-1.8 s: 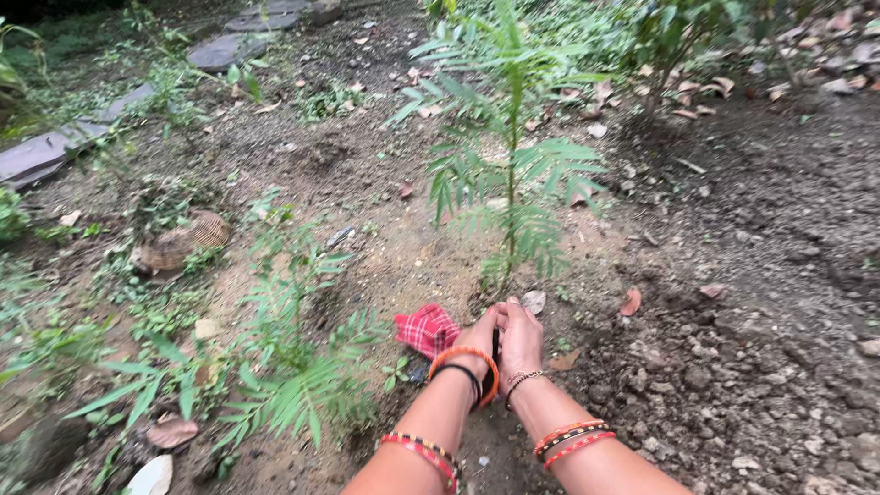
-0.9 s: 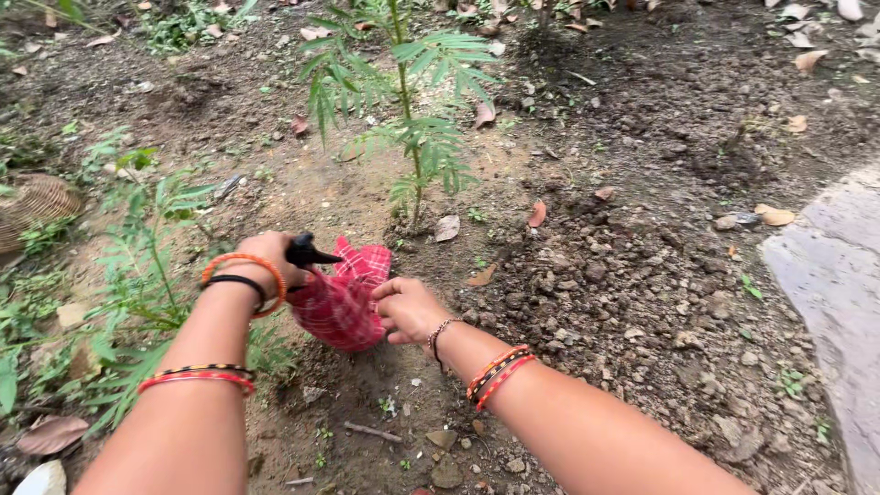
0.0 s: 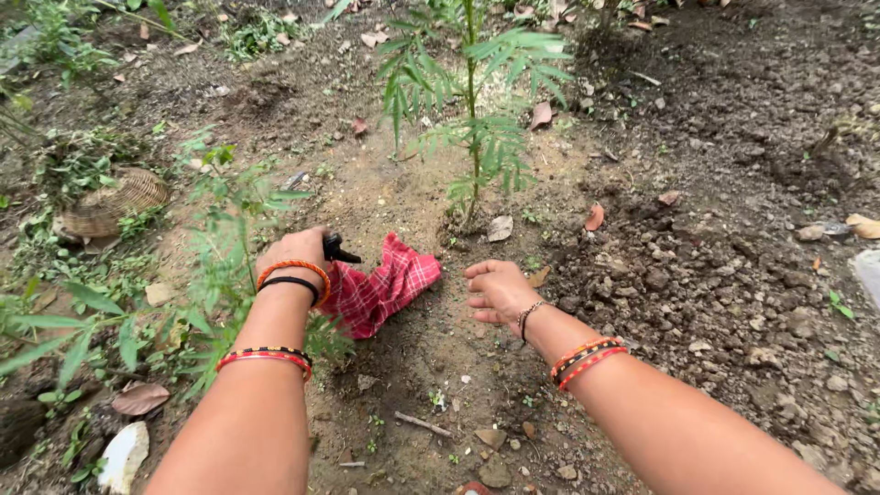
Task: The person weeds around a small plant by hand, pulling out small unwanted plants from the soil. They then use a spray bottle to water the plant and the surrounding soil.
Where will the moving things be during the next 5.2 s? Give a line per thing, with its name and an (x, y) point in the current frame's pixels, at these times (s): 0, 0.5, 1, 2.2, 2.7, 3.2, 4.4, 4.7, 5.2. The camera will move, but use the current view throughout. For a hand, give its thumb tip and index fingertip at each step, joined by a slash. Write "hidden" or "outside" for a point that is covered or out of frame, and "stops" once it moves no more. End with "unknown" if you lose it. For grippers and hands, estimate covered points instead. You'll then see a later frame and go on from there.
spray bottle wrapped in red checked cloth: (357, 292) (346, 300) (348, 302) (435, 321) (440, 301) stops
tall marigold plant: (472, 103) (472, 103) (472, 103) (472, 103) (472, 103) (472, 103) (447, 52) (430, 42) (436, 32)
left hand: (328, 266)/(325, 244) (298, 243)/(302, 210) (301, 238)/(299, 230) (456, 284)/(429, 261) (481, 265)/(442, 216) (501, 214)/(470, 169) (457, 159)/(430, 132) (426, 156)/(404, 126) (418, 136)/(397, 107)
right hand: (470, 284)/(466, 276) (479, 281)/(473, 273) (481, 282)/(476, 276) (443, 317)/(452, 270) (466, 307)/(464, 248) (560, 269)/(577, 241) (487, 194)/(496, 177) (438, 142)/(448, 160) (460, 152)/(461, 123)

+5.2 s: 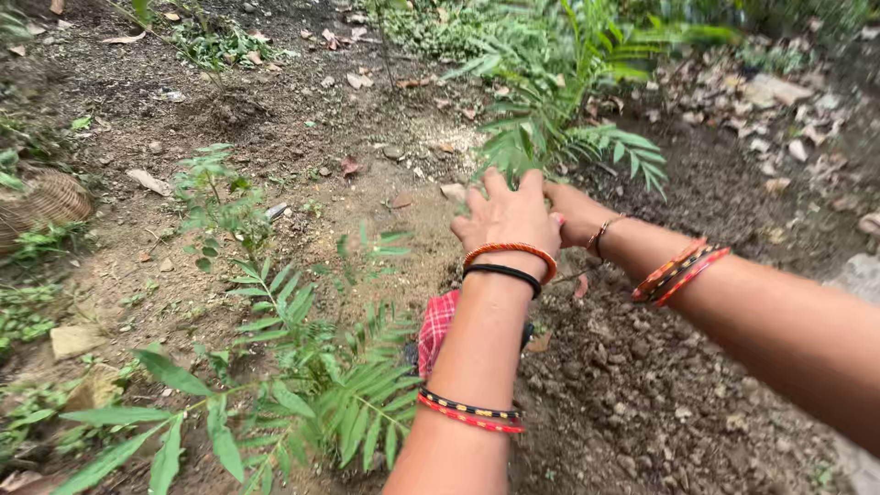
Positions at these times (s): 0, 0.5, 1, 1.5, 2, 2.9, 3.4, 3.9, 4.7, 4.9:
tall marigold plant: (561, 124) (557, 138) (504, 140) (509, 146) (485, 164) (478, 162) (485, 163) (489, 177) stops
left hand: (559, 219)/(531, 186) (584, 247)/(569, 189) (585, 213)/(577, 176) (542, 202)/(526, 169) (512, 197)/(509, 154) (502, 192)/(503, 150) (505, 194)/(509, 155) (509, 220)/(520, 185) (507, 233)/(528, 195) (510, 231)/(527, 196)
right hand: (532, 227)/(528, 199) (567, 206)/(557, 183) (538, 189)/(528, 180) (543, 218)/(531, 204) (482, 282)/(475, 274) (493, 299)/(485, 289) (491, 298)/(484, 285) (490, 299)/(482, 282) (491, 286)/(483, 266) (494, 300)/(486, 274)

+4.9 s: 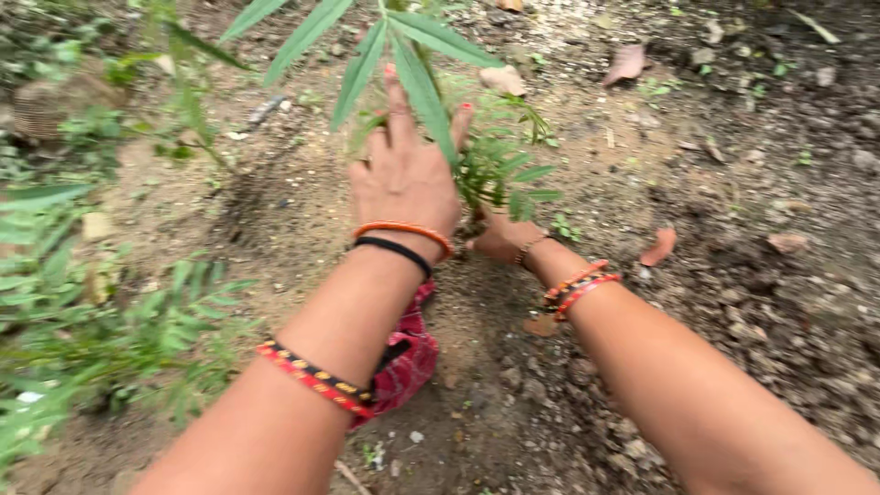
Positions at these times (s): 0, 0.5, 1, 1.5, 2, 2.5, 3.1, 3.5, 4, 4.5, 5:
tall marigold plant: (426, 76) (433, 84) (434, 61) (430, 50) (428, 51) (408, 30) (394, 27) (393, 58) (394, 60) (398, 65) (391, 53)
left hand: (424, 173)/(466, 111) (463, 197)/(472, 120) (462, 198)/(472, 116) (457, 190)/(470, 118) (453, 186)/(471, 130) (470, 186)/(470, 131) (467, 149)/(446, 125) (465, 216)/(463, 149) (464, 206)/(467, 156) (474, 204)/(476, 150) (460, 190)/(466, 142)
right hand: (466, 248)/(475, 208) (472, 255)/(482, 224) (485, 261)/(483, 233) (488, 259)/(484, 224) (498, 267)/(488, 252) (468, 257)/(484, 236) (467, 265)/(471, 219) (492, 272)/(476, 235) (496, 281)/(473, 255) (503, 269)/(499, 256) (600, 277)/(591, 252)

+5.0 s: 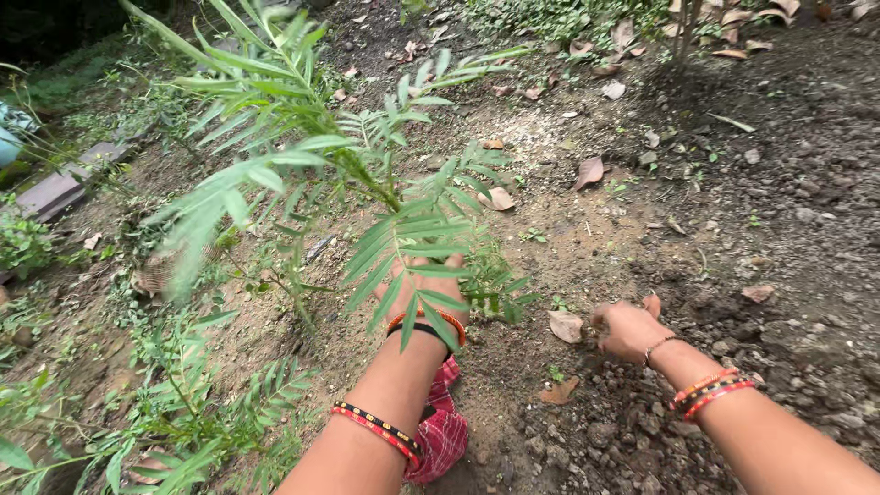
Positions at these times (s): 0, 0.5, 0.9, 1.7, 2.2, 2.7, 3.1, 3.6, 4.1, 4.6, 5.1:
tall marigold plant: (395, 206) (398, 214) (393, 226) (392, 207) (357, 219) (343, 246) (346, 239) (357, 230) (345, 218) (345, 206) (371, 203)
left hand: (453, 286)/(455, 252) (461, 275)/(438, 255) (446, 265)/(431, 250) (444, 294)/(432, 269) (427, 292)/(417, 267) (414, 277)/(384, 275) (414, 274)/(396, 265) (418, 271)/(410, 247) (407, 273)/(413, 246) (409, 279)/(421, 258) (430, 273)/(433, 246)
right hand: (607, 347)/(596, 326) (643, 412)/(607, 373) (656, 398)/(619, 384) (581, 403)/(558, 374) (626, 464)/(614, 433) (596, 453)/(588, 436) (546, 359)/(553, 353) (515, 309)/(512, 315) (508, 301)/(513, 302) (504, 327)/(506, 319) (529, 304)/(511, 280)

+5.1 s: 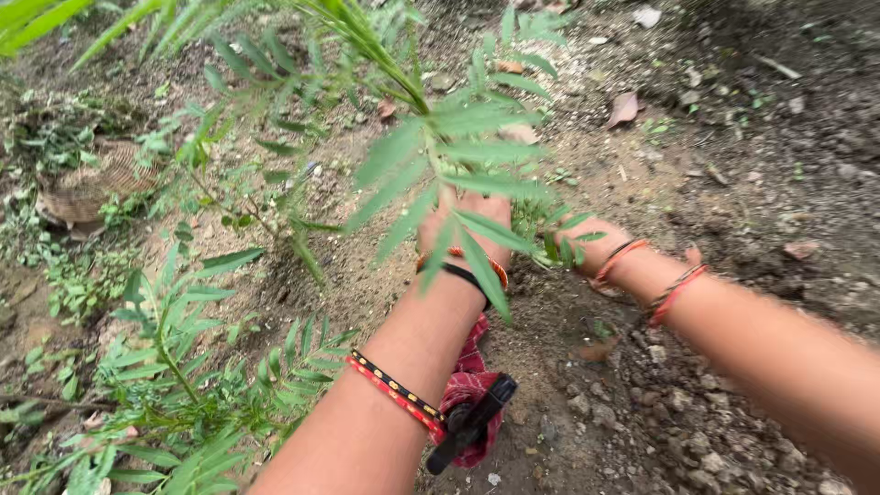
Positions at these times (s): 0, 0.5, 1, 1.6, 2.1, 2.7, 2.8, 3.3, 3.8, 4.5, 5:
tall marigold plant: (424, 113) (475, 128) (439, 122) (426, 108) (400, 110) (391, 118) (393, 117) (393, 112) (384, 131) (375, 156) (371, 146)
left hand: (497, 212)/(499, 177) (527, 201)/(512, 211) (520, 187)/(489, 162) (508, 198)/(481, 170) (495, 188)/(464, 206) (493, 210)/(489, 210) (495, 208)/(491, 210) (487, 213)/(488, 217) (487, 215)/(485, 219) (483, 222)/(477, 219) (475, 226)/(474, 224)
right hand: (571, 255)/(550, 227) (683, 284)/(678, 255) (717, 276)/(703, 232) (736, 275)/(718, 256) (694, 281)/(698, 256) (532, 273)/(530, 263) (535, 285)/(538, 269) (519, 276)/(510, 260) (521, 288)/(527, 267) (525, 264)/(519, 255) (508, 260)/(507, 246)

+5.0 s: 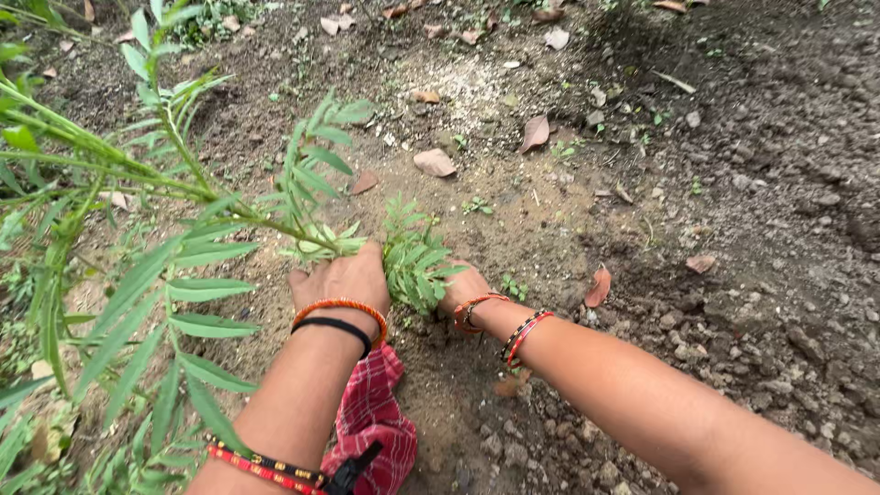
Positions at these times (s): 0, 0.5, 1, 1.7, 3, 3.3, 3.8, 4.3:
tall marigold plant: (234, 209) (234, 216) (245, 220) (320, 188) (331, 172) (326, 173) (333, 167) (324, 175)
left hand: (361, 274)/(365, 270) (359, 278)/(363, 268) (367, 281)/(369, 265) (377, 244)/(368, 235) (393, 259)/(385, 236) (385, 250)/(379, 227) (398, 233)/(380, 204) (398, 243)/(392, 225)
right hand: (432, 289)/(431, 274) (430, 282)/(424, 266) (438, 273)/(439, 263) (427, 285)/(425, 276) (600, 301)/(578, 225) (599, 300)/(576, 232) (563, 251)/(565, 246) (453, 252)/(445, 254)

